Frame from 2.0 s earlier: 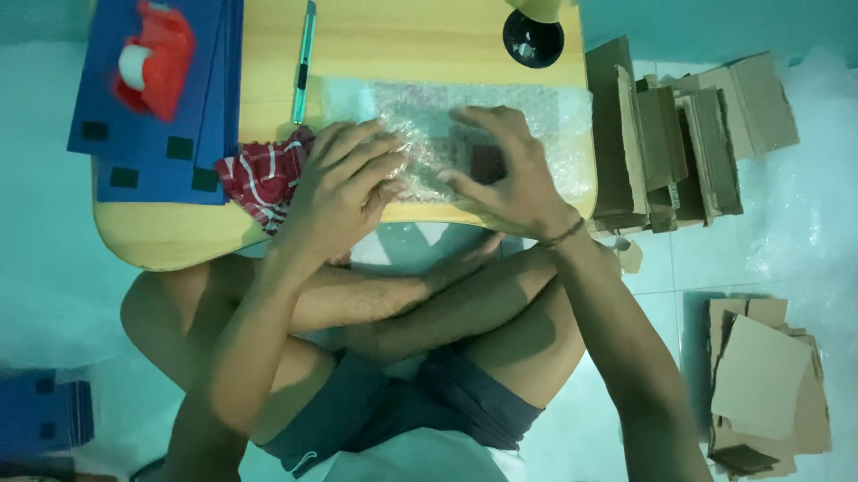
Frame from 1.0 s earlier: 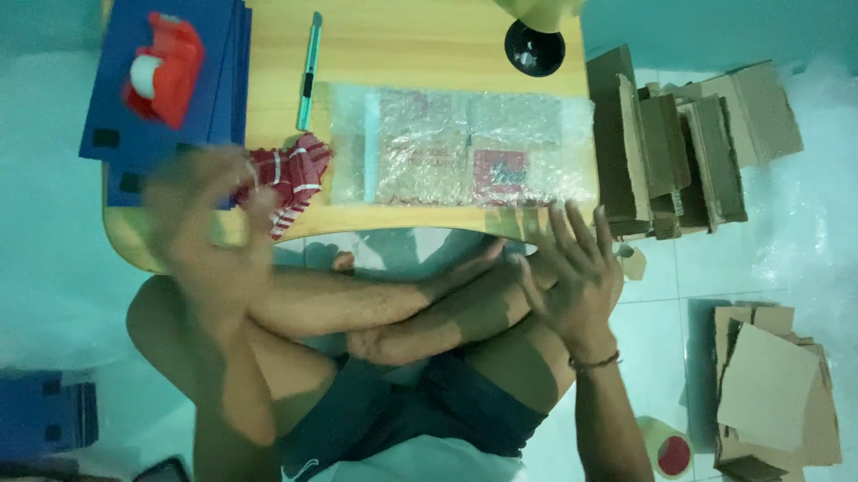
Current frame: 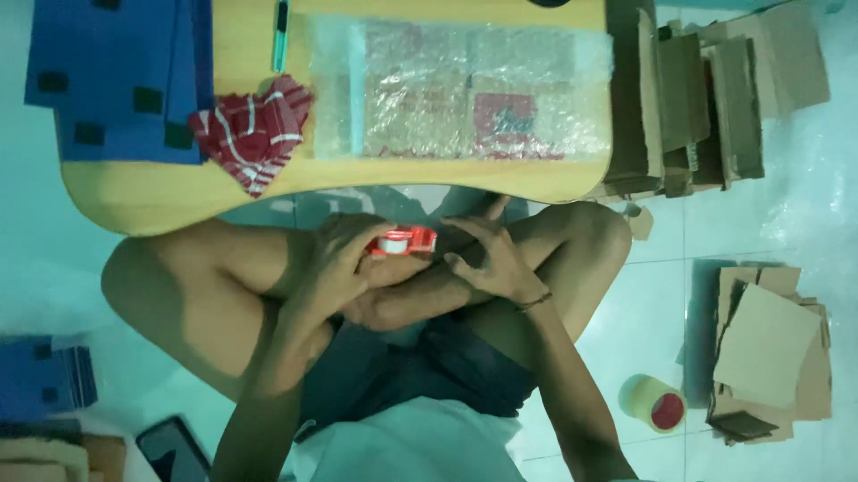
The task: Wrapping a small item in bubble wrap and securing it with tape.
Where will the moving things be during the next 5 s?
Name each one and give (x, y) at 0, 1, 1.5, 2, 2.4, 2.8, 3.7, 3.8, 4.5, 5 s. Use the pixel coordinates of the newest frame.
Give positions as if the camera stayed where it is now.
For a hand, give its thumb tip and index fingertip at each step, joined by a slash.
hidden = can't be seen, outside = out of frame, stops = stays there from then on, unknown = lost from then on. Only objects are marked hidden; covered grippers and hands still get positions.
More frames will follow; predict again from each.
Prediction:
red tape dispenser: (402, 241) (402, 224) (402, 222) (405, 225) (406, 225) (409, 225) (413, 226) (413, 226) (346, 224) (164, 47)
left hand: (376, 250)/(392, 223) (369, 232)/(392, 196) (369, 230)/(389, 202) (366, 231)/(388, 201) (379, 232)/(389, 201) (378, 231)/(391, 200) (383, 236)/(395, 211) (384, 238)/(395, 209) (320, 269)/(280, 225) (155, 76)/(92, 56)
right hand: (452, 254)/(444, 222) (445, 245)/(442, 243) (455, 234)/(454, 237) (454, 234)/(459, 234) (456, 231)/(459, 235) (456, 229)/(459, 232) (455, 223)/(455, 231) (452, 223)/(451, 231) (464, 236)/(453, 229) (456, 256)/(460, 241)

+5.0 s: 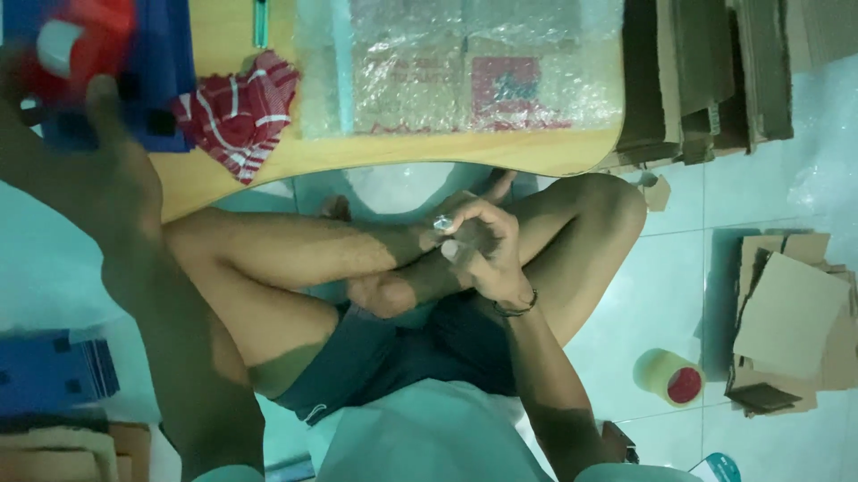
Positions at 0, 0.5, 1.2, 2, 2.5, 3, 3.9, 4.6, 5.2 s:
red tape dispenser: (78, 47) (113, 10) stops
piece of clear tape: (444, 225) (511, 191) (553, 20) (544, 56) (539, 68) hidden hidden hidden hidden
left hand: (109, 74)/(27, 58) (279, 173)/(208, 158) (507, 91)/(510, 36) (501, 104)/(532, 28) (508, 103)/(536, 26) (511, 97)/(531, 22) (508, 102)/(531, 23) (508, 102)/outside (487, 97)/outside
right hand: (447, 248)/(450, 233) (509, 197)/(512, 188) (559, 28)/(546, 28) (553, 63)/(546, 61) (552, 65)/(579, 70) (554, 81)/(596, 90) (561, 55)/(603, 69) (546, 55)/(591, 57) (476, 140)/(515, 49)

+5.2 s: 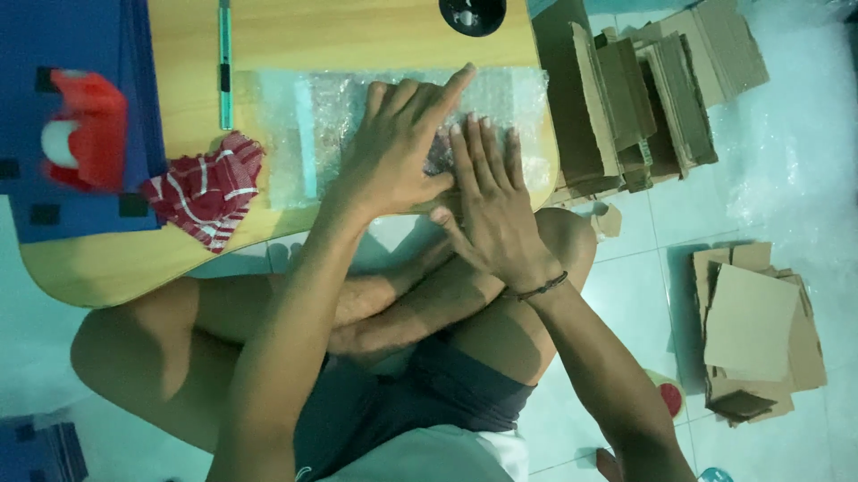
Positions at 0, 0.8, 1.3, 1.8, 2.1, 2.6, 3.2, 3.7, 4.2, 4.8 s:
bubble-wrapped cardboard package: (405, 137) (400, 138) (416, 133) (416, 133) (408, 134) (387, 156) (377, 113) (422, 227) (421, 245) (418, 235)
left hand: (440, 167)/(464, 69) (466, 168)/(458, 74) (419, 139)/(397, 56) (318, 261)/(326, 248) (315, 235)/(321, 206) (335, 213)/(273, 170) (272, 139)/(249, 59) (363, 227)/(360, 189) (381, 235)/(372, 207) (364, 191)/(383, 165)
right hand: (433, 211)/(457, 130) (481, 235)/(505, 188) (464, 260)/(466, 252) (412, 131)/(433, 116) (315, 97)/(324, 56) (362, 105)/(360, 83) (480, 91)/(495, 61) (493, 185)/(514, 195) (482, 224)/(439, 179) (506, 187)/(449, 157)

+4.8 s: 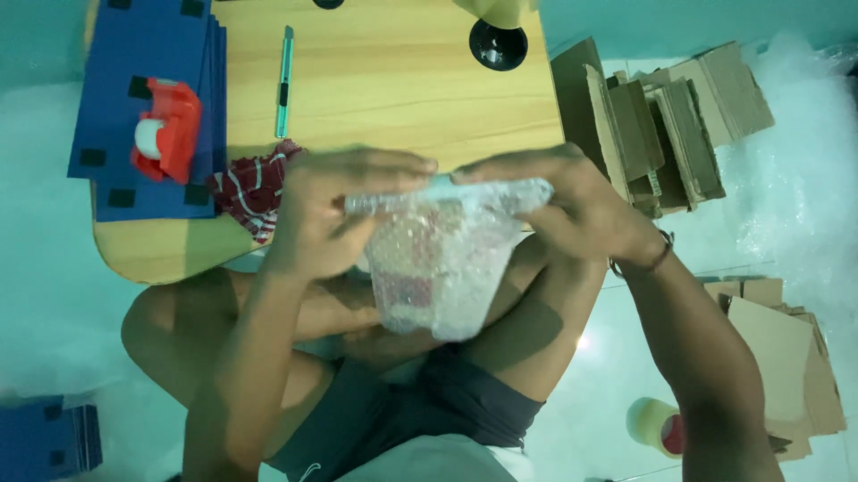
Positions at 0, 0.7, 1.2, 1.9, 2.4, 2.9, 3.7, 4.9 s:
bubble-wrapped cardboard package: (440, 252) (428, 232) (424, 246) (426, 253) (434, 258) (439, 262) (430, 253) (435, 249)
red tape dispenser: (166, 130) (166, 130) (166, 130) (166, 130) (166, 130) (166, 130) (166, 130) (419, 157)
left hand: (396, 207)/(418, 183) (408, 139)/(415, 108) (399, 122)/(413, 116) (407, 131)/(419, 125) (405, 170)/(409, 149) (412, 176)/(412, 157) (398, 168)/(389, 150) (425, 178)/(410, 136)
right hand: (523, 210)/(473, 180) (462, 132)/(447, 107) (451, 123)/(449, 120) (446, 170)/(444, 141) (453, 171)/(447, 138) (422, 179)/(426, 140) (414, 179)/(405, 151) (424, 174)/(430, 155)

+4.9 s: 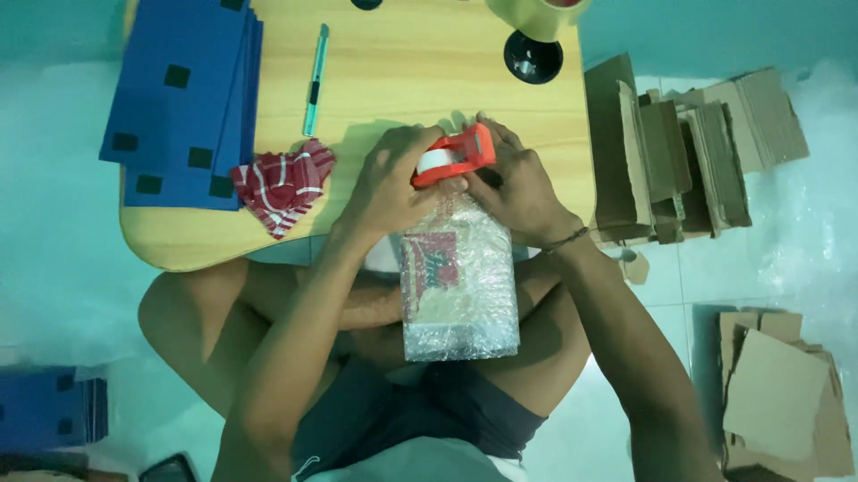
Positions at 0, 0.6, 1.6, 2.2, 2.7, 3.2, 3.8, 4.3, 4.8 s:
red tape dispenser: (453, 155) (455, 164) (457, 170) stops
left hand: (456, 177)/(446, 133) (454, 187)/(446, 153) (441, 190)/(449, 147) (456, 197)/(454, 157) (453, 199)/(451, 158) (458, 198)/(450, 158) (463, 198)/(453, 157) (457, 190)/(451, 159) (457, 192)/(449, 154)
right hand: (457, 173)/(464, 153) (484, 152)/(468, 123) (511, 175)/(505, 176) (521, 170)/(516, 180) (513, 176)/(516, 183) (511, 165)/(504, 172) (507, 166)/(501, 170) (505, 169)/(504, 172) (537, 159)/(538, 170)

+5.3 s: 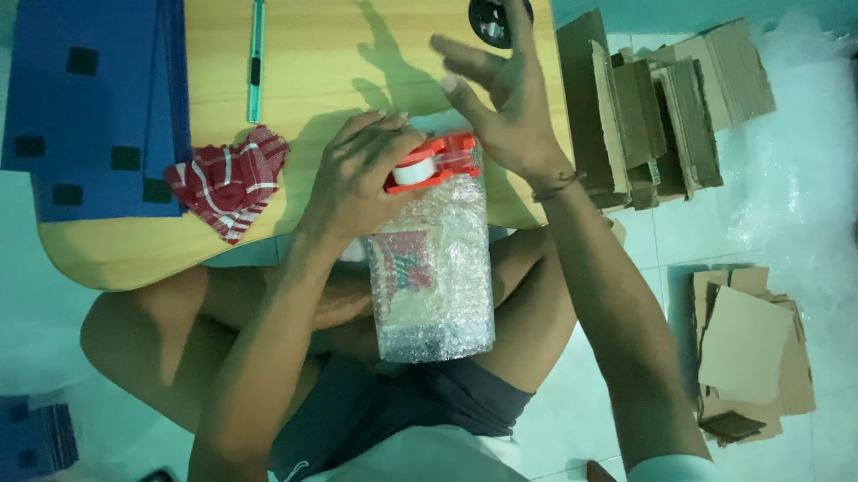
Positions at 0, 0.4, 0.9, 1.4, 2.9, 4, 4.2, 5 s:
red tape dispenser: (433, 163) (422, 152) (369, 42) (383, 46) stops
piece of clear tape: (498, 98) (496, 58) (478, 71) (469, 86) (407, 139) hidden hidden hidden
left hand: (424, 178)/(422, 139) (420, 174)/(412, 124) (377, 70)/(347, 31) (471, 89)/(465, 75) (400, 182)/(409, 137) (403, 161)/(411, 152) (402, 159)/(414, 151) (395, 173)/(423, 139)
right hand: (446, 89)/outside (464, 151)/(497, 64) (440, 185)/(476, 74) (442, 191)/(477, 77) (463, 174)/(422, 104) (439, 195)/(416, 139) (436, 196)/(410, 125) (437, 190)/(427, 159)

